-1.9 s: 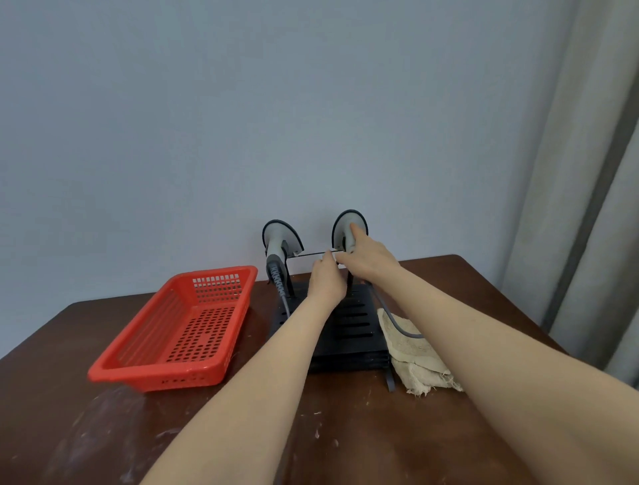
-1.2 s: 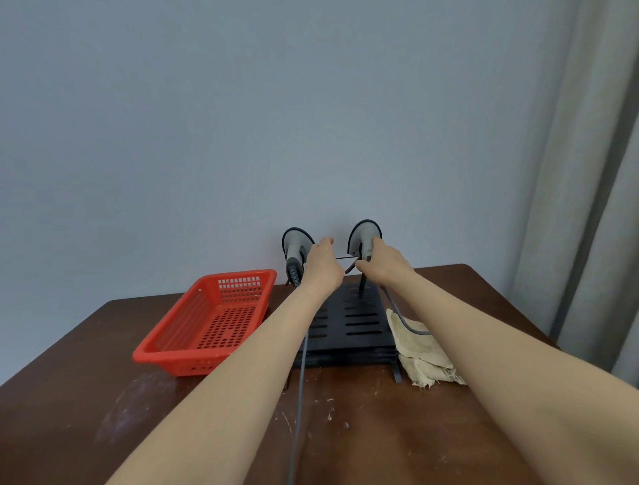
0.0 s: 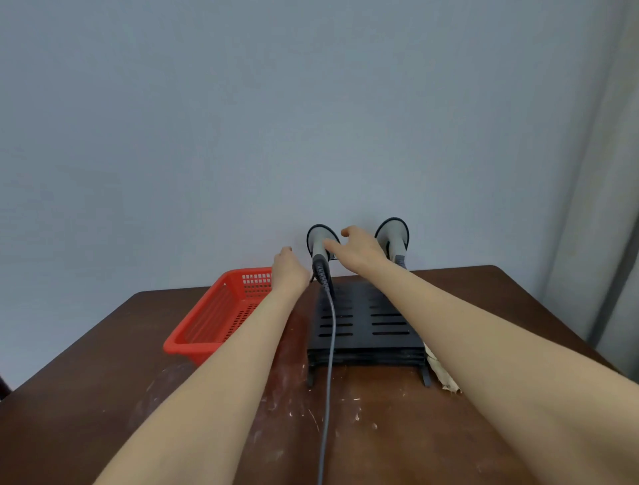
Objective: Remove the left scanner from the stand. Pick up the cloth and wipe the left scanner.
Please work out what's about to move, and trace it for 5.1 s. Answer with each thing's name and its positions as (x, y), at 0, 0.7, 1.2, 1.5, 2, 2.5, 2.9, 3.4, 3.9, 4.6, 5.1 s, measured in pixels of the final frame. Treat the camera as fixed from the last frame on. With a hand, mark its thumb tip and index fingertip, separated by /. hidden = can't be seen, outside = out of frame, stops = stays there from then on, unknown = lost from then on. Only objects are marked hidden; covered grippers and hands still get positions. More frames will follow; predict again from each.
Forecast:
gray corded barcode scanner: (321, 247) (326, 242) (324, 243) (323, 236) (336, 225) (360, 256) (382, 299) (391, 322) (403, 323) (401, 329) (389, 334)
left hand: (297, 270)/(286, 250) (334, 281)/(325, 281) (332, 282)/(324, 285) (334, 281)/(323, 285) (313, 274)/(303, 262) (327, 244)/(343, 267) (349, 261)/(366, 284) (341, 293)/(365, 310) (233, 319)/(262, 316) (244, 315)/(276, 314) (244, 293)/(290, 304)
right hand: (327, 238)/(343, 230) (315, 252)/(330, 251) (314, 253)/(334, 242) (317, 242)/(333, 231) (337, 236)/(341, 248) (391, 278)/(368, 274) (387, 325)/(376, 317) (369, 317)/(362, 336) (387, 328)/(385, 338) (380, 339)/(383, 350) (367, 337)/(351, 349)

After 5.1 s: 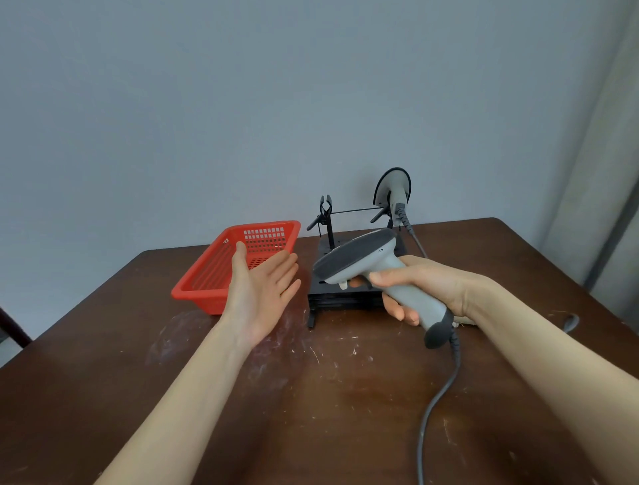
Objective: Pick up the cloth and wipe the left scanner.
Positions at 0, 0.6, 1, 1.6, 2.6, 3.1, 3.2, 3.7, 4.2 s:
gray corded barcode scanner: (386, 272) (383, 271) (384, 272) (381, 272) (390, 255) (427, 216) (427, 211) (400, 211) (406, 217)
beige frayed cloth: (463, 321) (463, 321) (463, 321) (463, 321) (463, 321) (463, 321) (463, 321) (463, 321) (474, 254)
left hand: (245, 239)/(291, 252) (254, 229)/(300, 244) (256, 228)/(301, 245) (256, 229)/(301, 245) (263, 216)/(305, 236) (460, 242)/(440, 235) (458, 234)/(448, 231) (411, 234)/(416, 236) (417, 242)/(419, 239)
right hand: (365, 275)/(350, 288) (361, 275)/(358, 291) (362, 279)/(363, 291) (356, 278)/(358, 293) (376, 230)/(353, 260) (412, 183)/(394, 221) (425, 173)/(402, 216) (458, 275)/(473, 264) (461, 230)/(474, 227)

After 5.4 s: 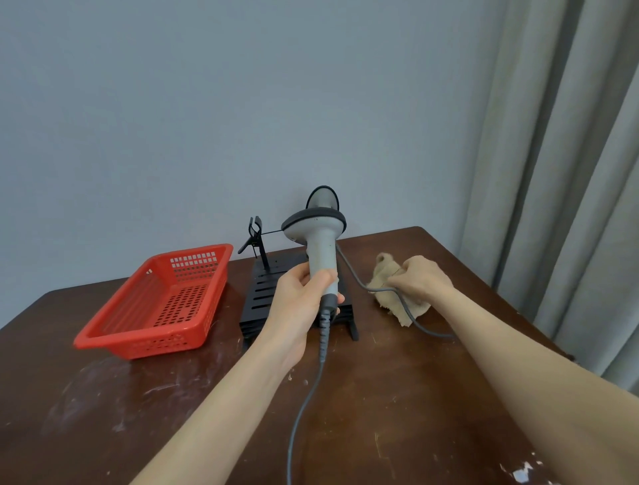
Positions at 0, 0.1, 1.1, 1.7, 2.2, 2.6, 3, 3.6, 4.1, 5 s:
gray corded barcode scanner: (321, 247) (321, 248) (312, 287) (285, 284) (271, 282) (267, 269) (263, 270) (280, 275) (277, 272) (286, 277)
beige frayed cloth: (395, 290) (403, 268) (306, 280) (269, 272) (263, 278) (286, 274) (266, 269) (284, 280) (286, 273) (283, 262)
left hand: (332, 270)/(335, 271) (333, 273)/(336, 276) (337, 320)/(330, 306) (306, 312)/(304, 295) (295, 308)/(296, 291) (283, 308)/(284, 289) (288, 300)/(293, 283) (305, 308)/(302, 291) (303, 309)/(297, 291) (307, 316)/(305, 296)
right hand: (391, 284)/(400, 281) (397, 262)/(405, 257) (318, 264)/(300, 255) (282, 264)/(270, 260) (278, 277)/(267, 263) (313, 246)/(315, 219) (280, 252)/(278, 253) (285, 288)/(284, 282) (290, 275)/(286, 256) (282, 257)/(288, 257)

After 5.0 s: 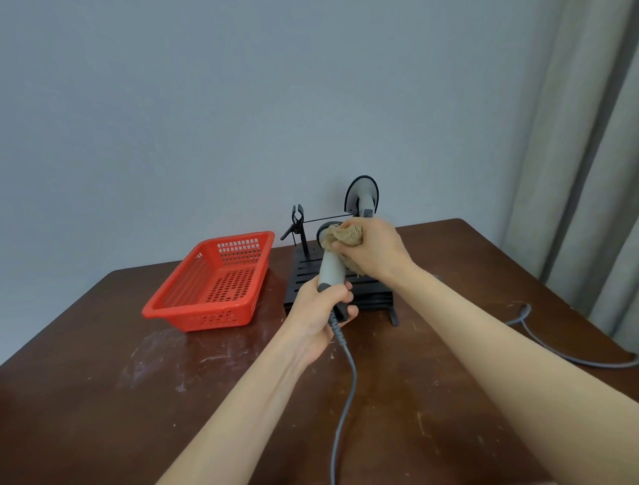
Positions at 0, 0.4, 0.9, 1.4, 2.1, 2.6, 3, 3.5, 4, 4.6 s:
gray corded barcode scanner: (332, 261) (333, 261) (318, 246) (327, 250) (327, 255) (330, 251) (318, 247) (310, 237) (308, 246) (330, 266)
beige frayed cloth: (343, 239) (346, 241) (377, 273) (347, 250) (343, 242) (329, 256) (332, 269) (382, 362) (381, 310) (328, 243)
left hand: (352, 298)/(350, 279) (354, 299)/(351, 279) (333, 287)/(337, 266) (321, 255)/(340, 264) (321, 261)/(341, 266) (308, 257)/(338, 268) (295, 256)/(328, 265) (280, 246)/(317, 256) (309, 260)/(320, 268) (353, 296)/(347, 280)
right hand: (329, 241)/(335, 242) (336, 244)/(339, 245) (366, 274)/(369, 263) (342, 251)/(328, 243) (334, 244)/(328, 248) (319, 261)/(317, 260) (329, 271)/(328, 272) (337, 357)/(358, 348) (373, 299)/(367, 296) (350, 243)/(324, 233)

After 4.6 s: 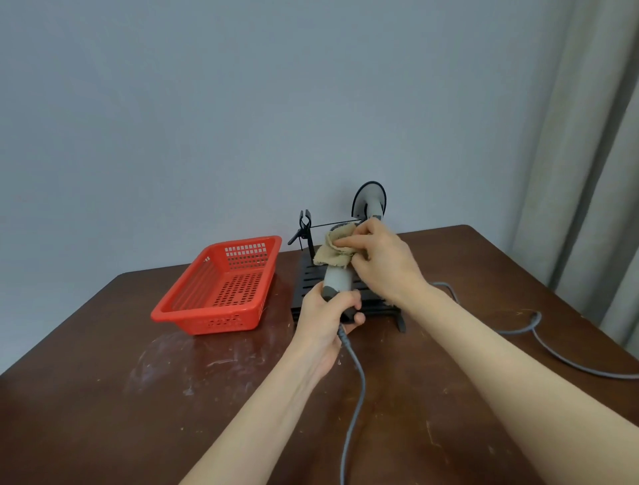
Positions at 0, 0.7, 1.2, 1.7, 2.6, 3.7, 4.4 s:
gray corded barcode scanner: (338, 271) (314, 242) (334, 240) (345, 247) (341, 263) (348, 269) (352, 267)
beige frayed cloth: (336, 248) (369, 284) (367, 285) (374, 289) (354, 258) stops
left hand: (361, 301)/(355, 285) (299, 265)/(331, 272) (322, 270)/(349, 286) (327, 269)/(364, 302) (355, 308)/(353, 297) (364, 312)/(362, 303) (369, 307)/(367, 298)
right hand: (358, 248)/(333, 238) (366, 258)/(357, 240) (359, 267)/(351, 260) (342, 246)/(334, 261) (355, 256)/(334, 249) (360, 265)/(332, 259) (368, 263)/(338, 256)

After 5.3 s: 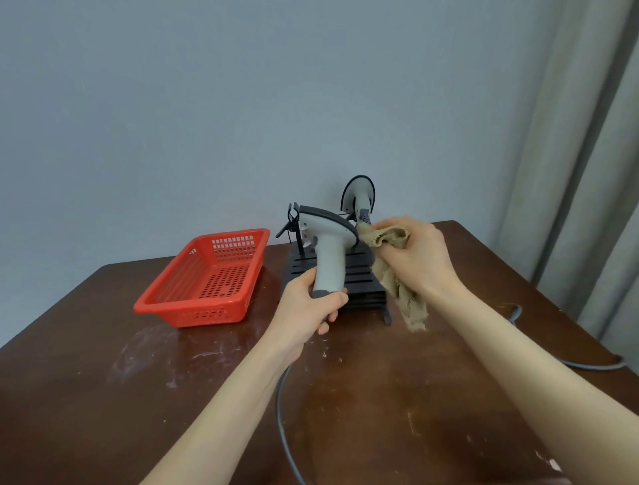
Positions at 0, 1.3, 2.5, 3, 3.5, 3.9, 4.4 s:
gray corded barcode scanner: (329, 248) (337, 253) (336, 253) (335, 254) (335, 256) (341, 257) (326, 264)
beige frayed cloth: (392, 265) (360, 256) (342, 262) (348, 299) (363, 247) (347, 258) (347, 281)
left hand: (345, 297)/(343, 280) (355, 302)/(353, 281) (358, 302)/(354, 289) (347, 308)/(348, 288) (352, 306)/(350, 287) (356, 306)/(353, 290) (324, 283)/(326, 296)
right hand: (377, 240)/(363, 231) (369, 256)/(346, 240) (345, 260)/(325, 252) (346, 290)/(317, 288) (373, 248)/(347, 230) (352, 257)/(329, 248) (349, 267)/(318, 244)

